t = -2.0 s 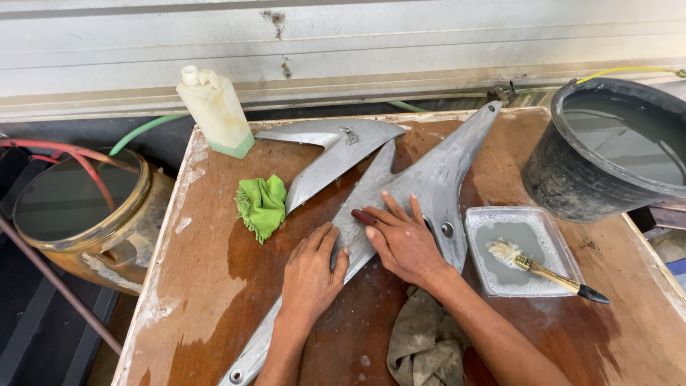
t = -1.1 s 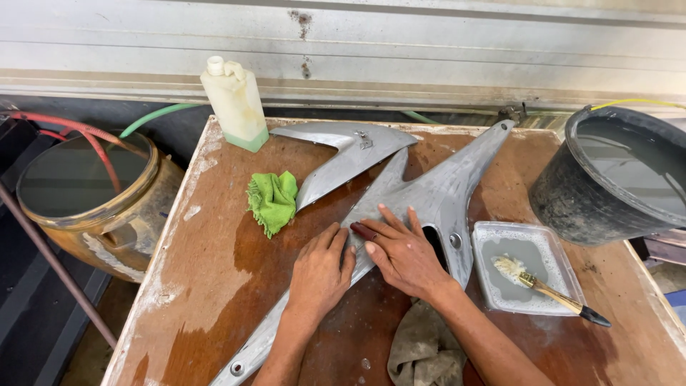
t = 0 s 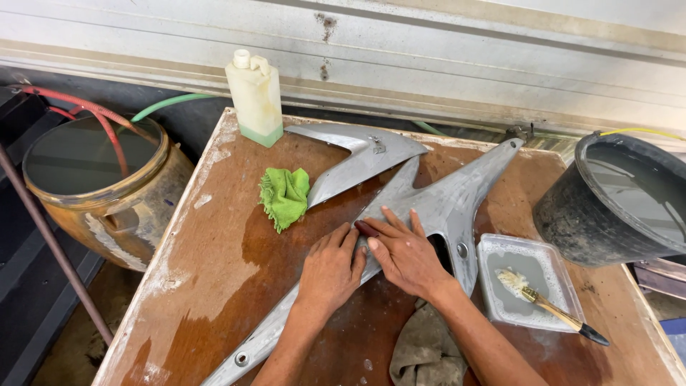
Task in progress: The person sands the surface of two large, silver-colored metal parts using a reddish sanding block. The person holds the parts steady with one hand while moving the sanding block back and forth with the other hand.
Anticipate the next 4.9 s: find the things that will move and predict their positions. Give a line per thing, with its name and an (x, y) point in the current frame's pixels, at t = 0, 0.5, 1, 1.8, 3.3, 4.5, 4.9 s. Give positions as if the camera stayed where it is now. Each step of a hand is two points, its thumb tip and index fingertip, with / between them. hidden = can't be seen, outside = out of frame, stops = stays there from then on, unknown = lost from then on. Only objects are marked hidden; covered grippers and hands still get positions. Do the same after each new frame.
reddish sanding block: (367, 228) (368, 216) (370, 213) (381, 220) (400, 220) (399, 222) (415, 211)
left hand: (363, 249)/(356, 230) (362, 250)/(356, 231) (362, 249)/(356, 231) (364, 249)/(357, 232) (381, 281)/(367, 236) stops
right hand: (371, 240)/(368, 242) (377, 225)/(369, 220) (375, 224)/(369, 217) (391, 229)/(378, 222) (410, 233)/(400, 230) (406, 235)/(403, 236) (419, 225)/(412, 225)

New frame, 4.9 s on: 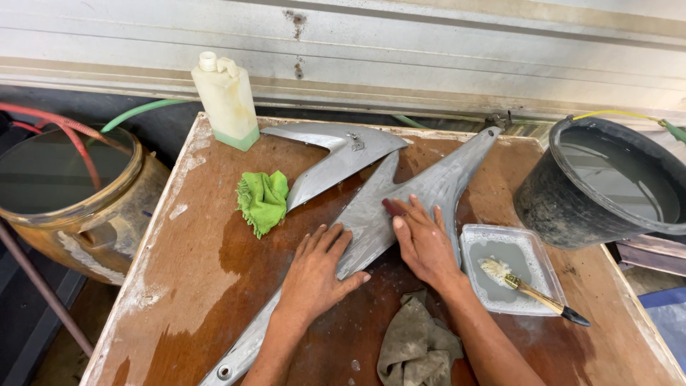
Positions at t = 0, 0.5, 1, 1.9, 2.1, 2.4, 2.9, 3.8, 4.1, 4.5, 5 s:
reddish sanding block: (392, 207) (385, 212) (395, 211) (379, 220) (382, 218) (383, 219) (369, 233) (379, 225) (488, 225) (490, 244) (497, 238)
long forked silver panel: (369, 225) (363, 224) (362, 230) (356, 236) (356, 239) (355, 241) (354, 249) (356, 250) (352, 239) stops
left hand: (363, 280)/(349, 235) (358, 282)/(347, 234) (347, 290)/(340, 241) (344, 286)/(347, 241) (361, 280)/(346, 239) (351, 285)/(341, 241) (358, 281)/(341, 236) (366, 275)/(346, 235) (416, 270)/(406, 236) (493, 284)/(484, 256) (473, 276)/(469, 250)
right hand: (397, 221)/(391, 221) (390, 228)/(380, 211) (398, 224)/(390, 210) (389, 230)/(375, 220) (390, 231)/(377, 217) (389, 233)/(378, 218) (374, 247)/(362, 232) (387, 240)/(373, 223) (487, 245)/(487, 241) (491, 264)/(487, 256) (497, 259)/(498, 264)

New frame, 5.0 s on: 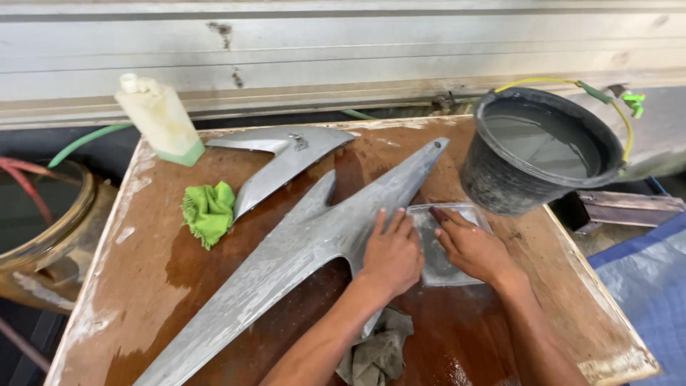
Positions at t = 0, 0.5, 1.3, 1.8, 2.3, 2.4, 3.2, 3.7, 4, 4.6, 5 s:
reddish sanding block: (437, 214) (299, 224) (310, 211) (311, 210) (311, 211) (306, 216) (321, 207) (326, 203) (322, 206) (315, 209) (310, 213)
left hand: (419, 254)/(414, 230) (308, 250)/(280, 227) (314, 252)/(287, 228) stops
right hand: (438, 235)/(444, 239) (306, 234)/(317, 244) (312, 218)/(317, 217) (318, 220)/(326, 228) (316, 222)/(318, 222) (310, 228)/(308, 221) (326, 217)/(331, 223) (332, 212)/(337, 214) (327, 217)/(328, 214) (319, 221)/(327, 228) (315, 225)/(313, 223)

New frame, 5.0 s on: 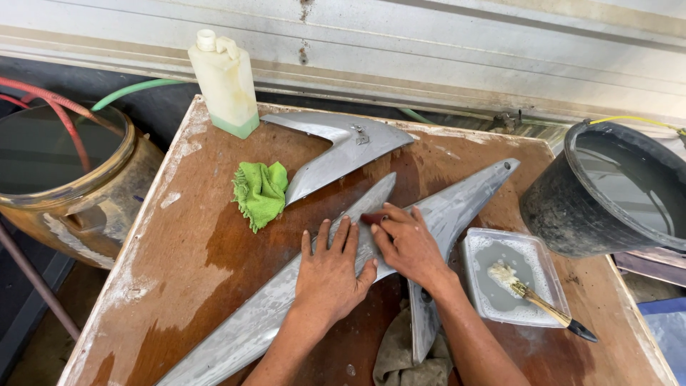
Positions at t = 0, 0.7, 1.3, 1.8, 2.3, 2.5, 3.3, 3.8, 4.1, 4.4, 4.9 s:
reddish sanding block: (372, 218) (383, 213) (373, 217) (371, 220) (385, 212) (384, 213) (387, 211) (372, 218) (372, 218) (378, 214) (368, 220)
right hand: (377, 232)/(372, 229) (386, 224)/(390, 235) (377, 230)/(383, 241) (377, 232)/(384, 240) (391, 221)/(392, 223) (390, 223)/(390, 227) (392, 220)/(400, 233) (376, 232)/(373, 228) (375, 232)/(384, 244) (378, 228)/(382, 236) (374, 232)/(372, 230)

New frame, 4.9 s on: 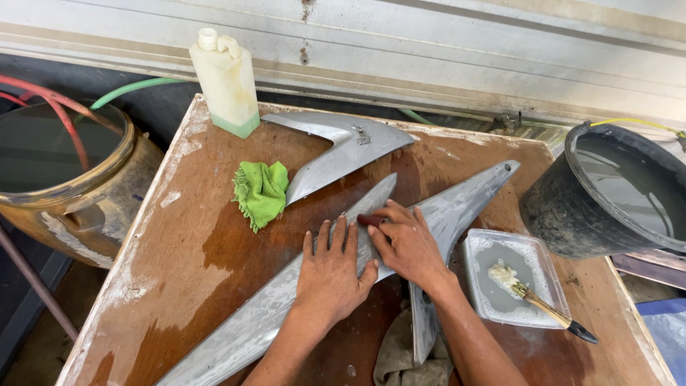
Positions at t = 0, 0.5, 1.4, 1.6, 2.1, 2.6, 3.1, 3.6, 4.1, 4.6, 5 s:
reddish sanding block: (369, 220) (381, 209) (370, 219) (387, 209) (387, 209) (384, 210) (381, 214) (373, 218) (379, 217) (394, 209) (401, 206)
right hand: (374, 232)/(372, 231) (383, 219)/(383, 222) (377, 231)/(377, 231) (392, 220)/(390, 223) (389, 221)/(392, 221) (386, 221)/(389, 220) (384, 225)/(387, 231) (379, 231)/(376, 229) (385, 229)/(381, 224) (398, 218)/(405, 229) (405, 220)/(401, 216)

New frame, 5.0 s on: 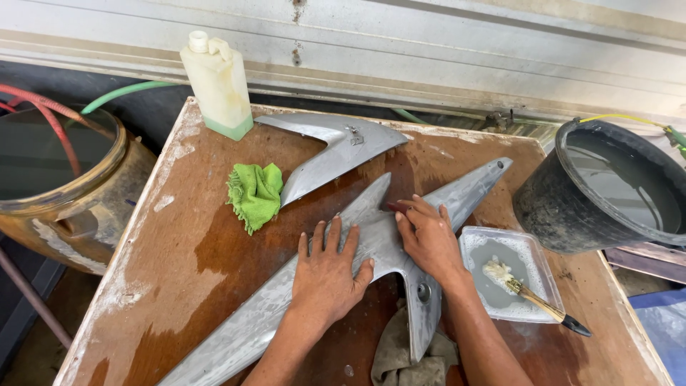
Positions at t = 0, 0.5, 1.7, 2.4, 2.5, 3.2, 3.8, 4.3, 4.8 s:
reddish sanding block: (396, 206) (401, 210) (391, 207) (404, 203) (393, 207) (376, 221) (368, 220) (364, 223) (375, 214)
left hand: (369, 262)/(351, 229) (370, 262)/(349, 229) (369, 261)/(348, 229) (369, 261)/(349, 229) (369, 260)/(348, 229) (366, 259)/(339, 227) (356, 259)/(336, 227) (358, 258)/(341, 227) (358, 258)/(342, 228)
right hand: (400, 220)/(396, 216) (404, 224)/(408, 238) (396, 220)/(392, 217) (409, 212)/(415, 221) (398, 220)/(401, 231) (379, 235)/(373, 224) (372, 234)/(366, 225) (368, 238)/(362, 225) (377, 227)/(375, 221)

